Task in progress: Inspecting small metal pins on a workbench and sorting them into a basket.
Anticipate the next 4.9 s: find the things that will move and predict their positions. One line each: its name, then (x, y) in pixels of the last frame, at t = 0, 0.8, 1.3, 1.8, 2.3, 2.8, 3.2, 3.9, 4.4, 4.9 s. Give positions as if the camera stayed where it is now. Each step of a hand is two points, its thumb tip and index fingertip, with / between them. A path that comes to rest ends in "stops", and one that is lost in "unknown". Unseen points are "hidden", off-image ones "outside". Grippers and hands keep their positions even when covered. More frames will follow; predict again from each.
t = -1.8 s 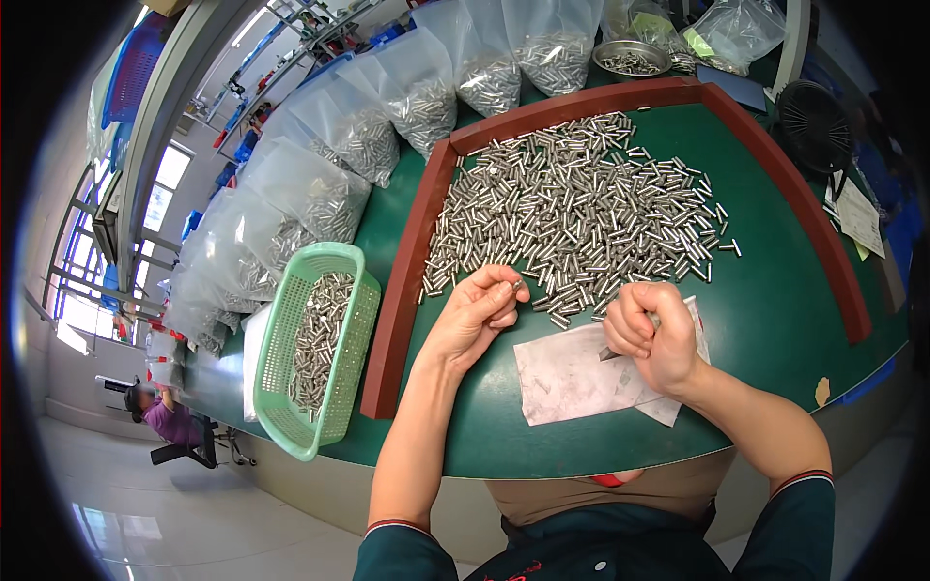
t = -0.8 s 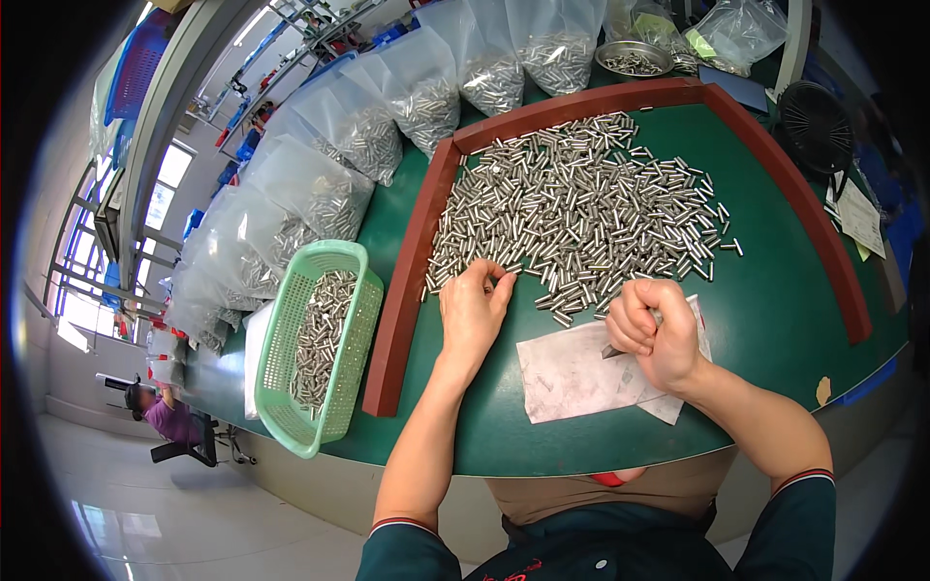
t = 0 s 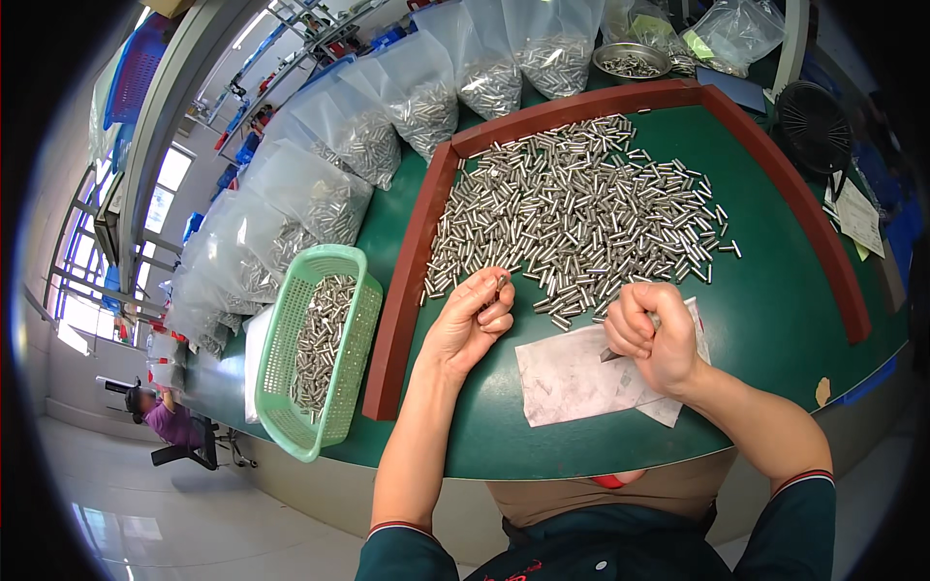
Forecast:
small steel pin: hidden hidden (513, 292) (520, 299) (577, 350) (591, 359) (590, 359) (587, 358) (585, 358) (541, 319)
left hand: (487, 281)/(496, 278) (498, 267)/(497, 274) (505, 290)/(515, 274) (514, 300)/(528, 289) (569, 357)/(561, 344) (581, 366)/(570, 365) (580, 365)/(569, 364) (580, 366)/(571, 367) (579, 364)/(569, 363) (528, 314)/(539, 314)

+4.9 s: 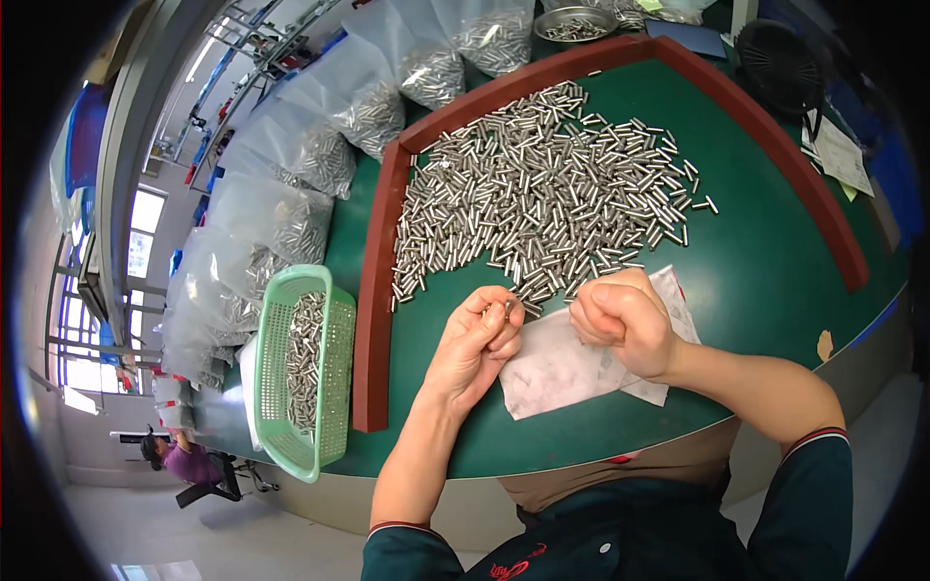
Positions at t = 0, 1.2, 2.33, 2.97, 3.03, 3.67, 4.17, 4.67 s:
small steel pin: hidden hidden hidden (476, 286) (480, 287) (485, 290) (494, 297) (511, 304)
left hand: (494, 305)/(506, 302) (516, 299)/(506, 295) (493, 280)/(494, 290) (465, 284)/(473, 280) (469, 284)/(476, 276) (472, 292)/(478, 284) (479, 287)/(494, 297) (503, 301)/(510, 312)

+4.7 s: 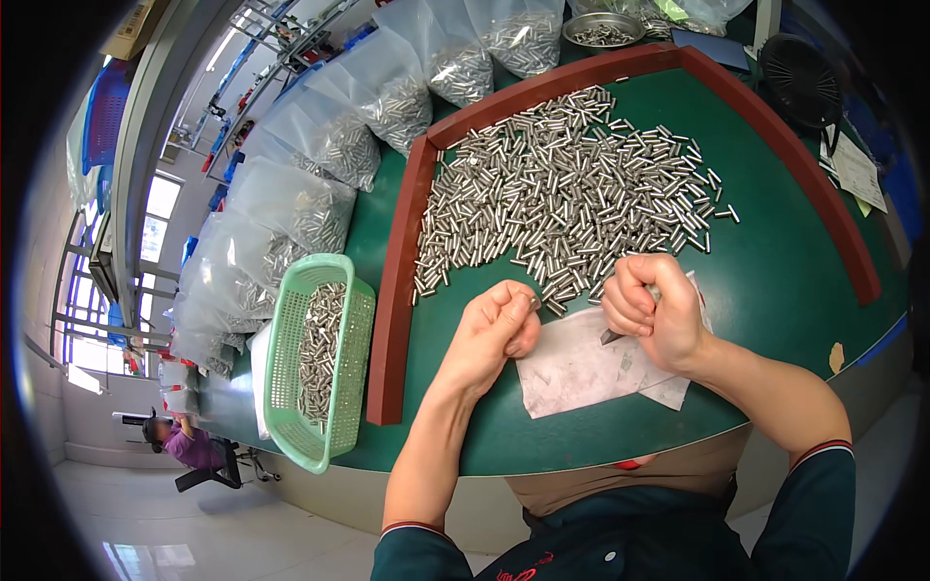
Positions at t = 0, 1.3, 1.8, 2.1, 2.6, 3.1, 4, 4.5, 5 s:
small metal hand tool: (610, 336) hidden hidden hidden hidden hidden hidden (592, 337) (593, 337)
small steel pin: (533, 302) (585, 340) (585, 340) (585, 340) (584, 343) (581, 334) (530, 294) hidden hidden
left hand: (525, 298)/(532, 310) (573, 347)/(564, 346) unknown
right hand: (625, 263)/(651, 305) (626, 277)/(646, 325) (627, 281)/(650, 327) unknown

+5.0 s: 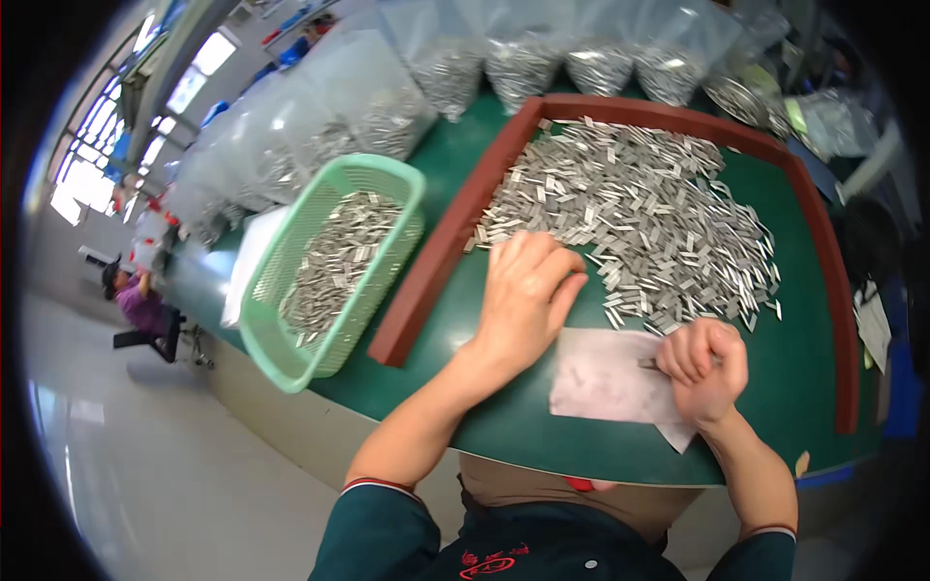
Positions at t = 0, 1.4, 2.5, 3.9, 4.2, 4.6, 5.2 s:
small metal hand tool: (648, 363) (652, 363) (663, 362) hidden (668, 363) (670, 364) hidden
small steel pin: hidden hidden (610, 288) (618, 324) (628, 339) (640, 357) (631, 356)
left hand: (569, 277)/(566, 271) (587, 303)/(580, 301) (596, 294)/(603, 282) (603, 306)/(616, 316) (609, 358)/(637, 346) (614, 328)/(610, 346) (614, 356)/(612, 352)
right hand: (707, 327)/(704, 371) (715, 310)/(713, 360) (700, 319)/(703, 361) unknown

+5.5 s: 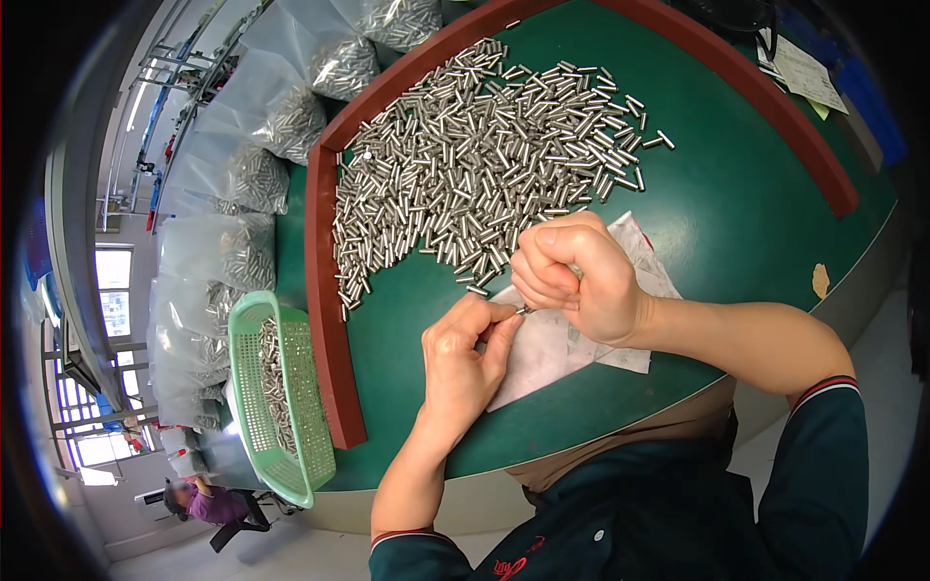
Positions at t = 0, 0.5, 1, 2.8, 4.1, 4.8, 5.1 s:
small steel pin: hidden hidden hidden (452, 290) (524, 322) (520, 314) (519, 312)
left hand: (511, 320)/(504, 319) (513, 318)/(506, 321) (512, 313)/(505, 316) (451, 298)/(465, 285) (517, 332)/(506, 333) (518, 322)/(508, 322) (511, 321)/(500, 323)
right hand: (538, 239)/(576, 285) (534, 260)/(575, 303) (516, 273)/(561, 306) (526, 240)/(572, 285) (536, 261)/(582, 304) (512, 297)/(551, 321) (524, 236)/(573, 271)

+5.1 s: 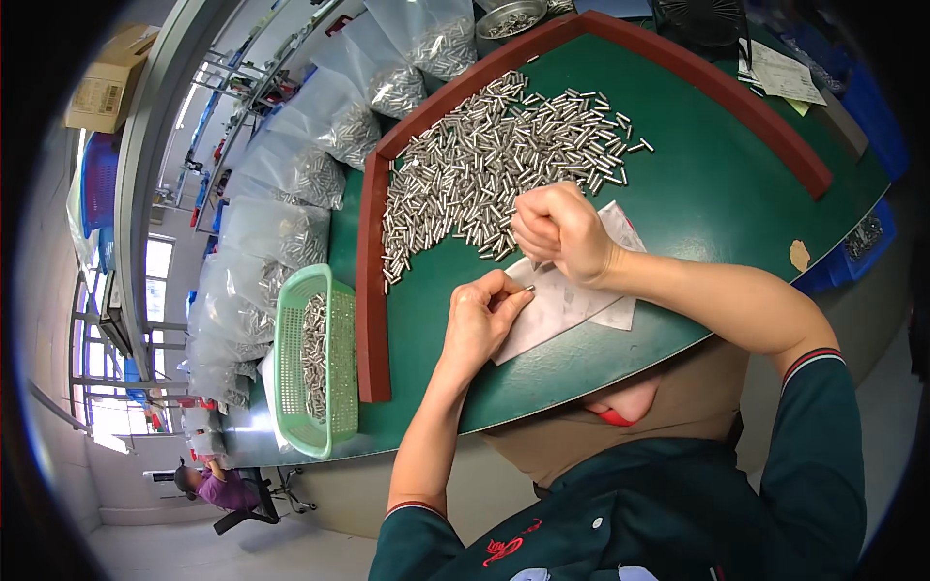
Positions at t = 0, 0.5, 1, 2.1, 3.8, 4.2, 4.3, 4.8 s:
small steel pin: (529, 289) (467, 280) hidden hidden hidden hidden hidden hidden
left hand: (522, 296)/(514, 298) (455, 273)/(470, 262) (501, 287)/(483, 287) (263, 323)/(254, 319) (487, 256)/(494, 242) (484, 255)/(495, 243) (482, 254)/(495, 240) (464, 248)/(485, 237)
right hand: (522, 211)/(560, 239) (522, 231)/(560, 261) (524, 221)/(561, 255) (530, 220)/(564, 252) (535, 206)/(567, 241) stops

